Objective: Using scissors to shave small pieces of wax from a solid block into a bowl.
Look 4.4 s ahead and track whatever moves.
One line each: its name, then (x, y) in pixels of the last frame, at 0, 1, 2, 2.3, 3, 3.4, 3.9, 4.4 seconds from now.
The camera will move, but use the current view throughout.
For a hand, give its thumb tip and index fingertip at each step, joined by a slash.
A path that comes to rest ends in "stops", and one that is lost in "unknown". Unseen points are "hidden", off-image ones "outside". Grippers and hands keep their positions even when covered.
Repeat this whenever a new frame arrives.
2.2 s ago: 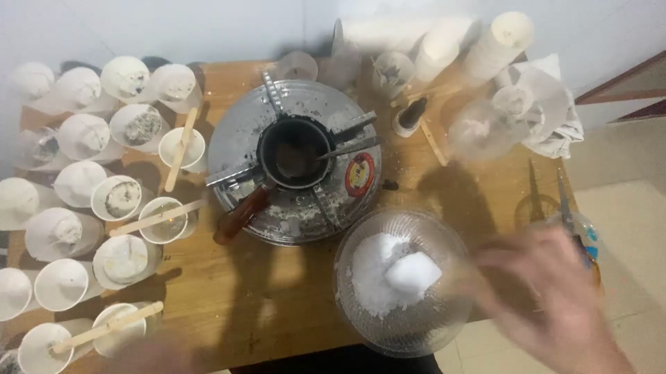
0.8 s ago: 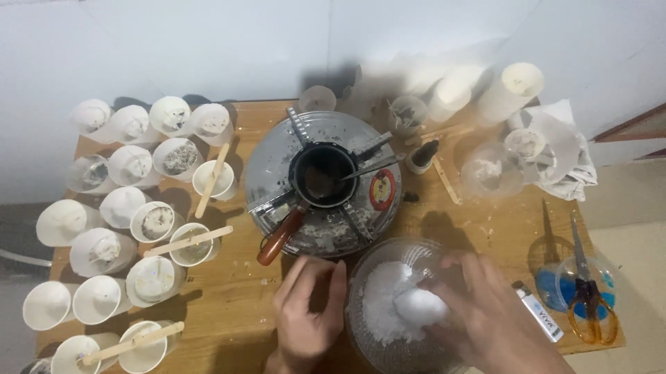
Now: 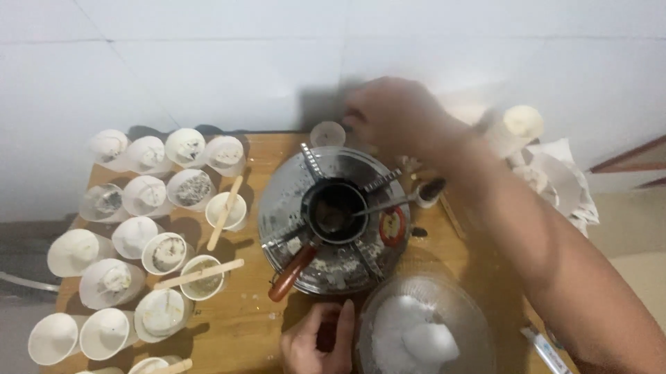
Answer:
round metal stove: (334, 221) (336, 207) (340, 207) (338, 205) stops
small translucent plastic cup: (361, 133) (406, 104) (463, 184) stops
left hand: (350, 305)/(348, 319) (346, 278)/(341, 301) (340, 284)/(343, 305) (341, 281)/(343, 305) (342, 278)/(341, 302) (350, 276)/(345, 297) (353, 279)/(344, 303) (351, 277)/(344, 295)
right hand: (347, 120)/(366, 130) (447, 80)/(428, 100) (474, 168)/(481, 167) (402, 133)/(413, 124) (428, 105)/(411, 116) (426, 113)/(410, 104) (365, 121)/(357, 126) (371, 131)/(374, 129)

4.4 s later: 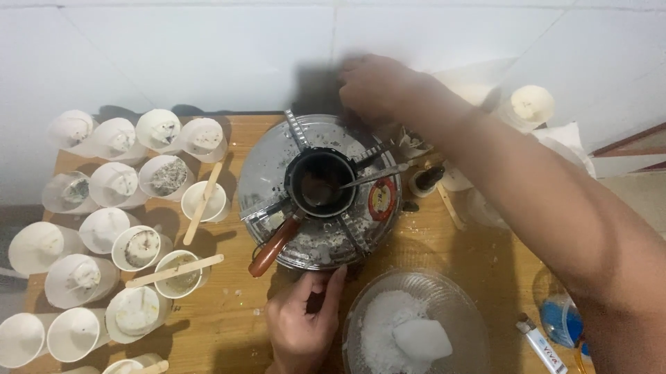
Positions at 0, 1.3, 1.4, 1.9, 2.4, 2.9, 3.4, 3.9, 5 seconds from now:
clear bowl of wax shavings: (414, 337) (414, 337) (414, 337) (414, 337) (414, 337) (414, 337) (414, 337) (418, 344) (421, 367)
left hand: (340, 273)/(332, 292) (339, 272)/(328, 298) (339, 271)/(331, 295) (339, 270)/(331, 287) (346, 271)/(327, 283) (337, 266)/(321, 277) (346, 310)/(333, 312) (368, 340)/(356, 321) outside/(404, 369)
right hand: (365, 112)/(368, 109) (377, 130)/(389, 107) (370, 114)/(384, 103) (391, 86)/(412, 97) (394, 93)/(401, 86) (421, 94)/(452, 64) (516, 326)/(547, 280) (490, 356)/(508, 342) outside/(447, 337)

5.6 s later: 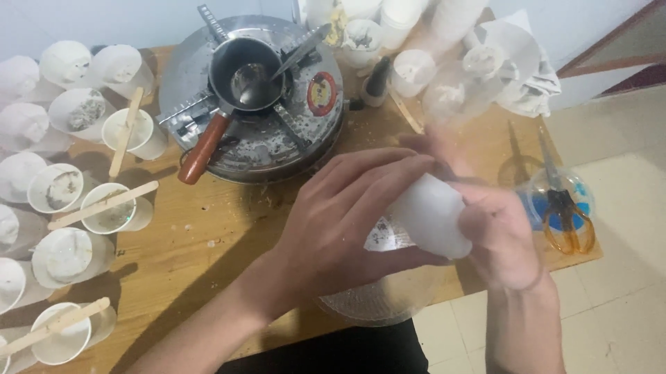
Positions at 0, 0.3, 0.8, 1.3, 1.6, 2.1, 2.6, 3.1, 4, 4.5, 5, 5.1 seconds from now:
white wax block: (432, 215) (406, 212) (394, 228) (381, 206) (378, 198) (358, 187) (373, 237) (380, 235) (355, 248) (354, 268) (337, 235) (332, 219)
orange-handled scissors: (560, 201) (560, 201) (560, 201) (560, 201) (560, 201) (578, 205) (473, 163) (421, 172) (440, 183) (434, 191) (461, 200) (483, 194)
left hand: (456, 251)/(429, 167) (419, 221)/(399, 173) (406, 243)/(399, 188) (397, 254)/(388, 163) (388, 249)/(391, 161) (376, 221)/(382, 154) (392, 293)/(408, 223) (397, 288)/(416, 219) (363, 310)/(388, 251) (350, 333)/(390, 267) (352, 302)/(377, 231) (356, 278)/(372, 207)
right hand: (469, 210)/(423, 220) (415, 235)/(412, 214) (435, 193)/(416, 223) (534, 213)/(529, 204) (584, 219)/(581, 196) (593, 194)/(603, 198) (531, 168)/(536, 173) (466, 187)/(458, 185) (458, 214)/(462, 144) (417, 198)/(459, 134) (501, 179)/(492, 161) (522, 176)/(511, 158)

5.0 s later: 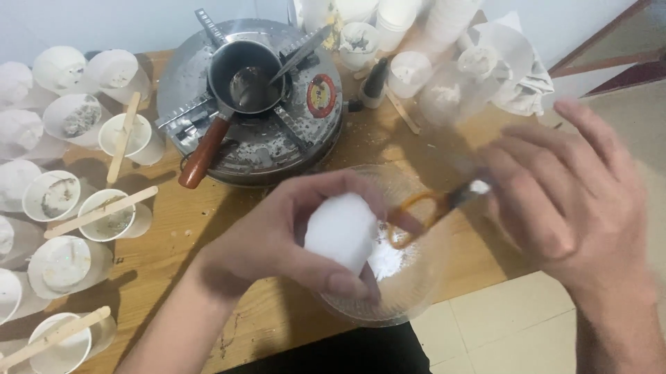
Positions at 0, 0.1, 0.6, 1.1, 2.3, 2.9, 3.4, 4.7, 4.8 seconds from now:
white wax block: (340, 232) (334, 216) (365, 209) (365, 208) (360, 197) (351, 207) (343, 214) (337, 218) (337, 218)
orange-handled scissors: (463, 193) (484, 187) (465, 194) (401, 179) (421, 211) (403, 227) (405, 228) (389, 242) (401, 228)
left hand: (359, 297)/(381, 226) (362, 273)/(375, 202) (393, 251)/(382, 183) (385, 269)/(379, 133) (303, 128)/(385, 179) (293, 144)/(378, 191) (283, 152)/(372, 197) (278, 152)/(367, 202) (282, 155)/(370, 200)
right hand: (500, 173)/(490, 156) (520, 169)/(508, 152) (478, 224)/(489, 229) (428, 209)/(438, 188) (398, 230)/(417, 229) (391, 242)/(413, 243) (392, 247)/(419, 252) (391, 256)/(412, 260) (400, 242)/(421, 246)

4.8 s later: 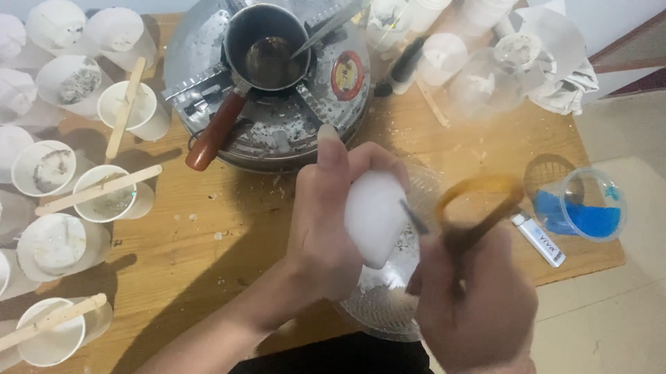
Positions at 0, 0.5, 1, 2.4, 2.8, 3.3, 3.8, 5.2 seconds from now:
white wax block: (375, 218) (381, 222) (373, 219) (394, 230) (390, 228) stops
orange-handled scissors: (458, 239) (445, 250) (435, 256) (452, 253) (447, 261) (450, 248) (469, 251) (449, 259)
left hand: (319, 141)/(409, 199) (325, 145)/(412, 204) (315, 137)/(406, 199) (344, 146)/(423, 213) (340, 145)/(420, 210) (341, 143)/(420, 210) (345, 147)/(421, 207) (339, 143)/(418, 213)
right hand: (425, 243)/(446, 248) (421, 249)/(448, 252) (413, 257)/(444, 258) (424, 257)/(454, 262) (424, 261)/(446, 258) (425, 255)/(449, 260) (444, 259)/(451, 260) (420, 262)/(435, 262)

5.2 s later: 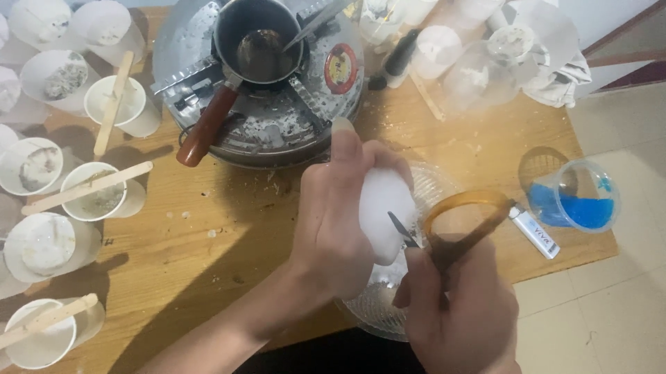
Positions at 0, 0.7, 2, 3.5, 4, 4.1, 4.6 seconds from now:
white wax block: (386, 214) (380, 204) (413, 232) (416, 142) (415, 128) (413, 127) (415, 137)
orange-handled scissors: (445, 251) (434, 230) (511, 227) (488, 160) (483, 147) (482, 150) (485, 135)
clear bowl of wax shavings: (400, 250) (400, 250) (418, 259) (389, 216) stops
left hand: (332, 132)/(414, 204) (329, 123)/(411, 191) (397, 173)/(420, 217) (345, 69)/(437, 112) (345, 53)/(437, 102) (346, 52)/(434, 99) (349, 59)/(437, 111)
right hand: (416, 256)/(432, 255) (411, 240)/(413, 252) (490, 250)/(519, 247) (465, 165)/(483, 166) (457, 151)/(463, 165) (454, 156)/(458, 171) (459, 140)/(468, 150)

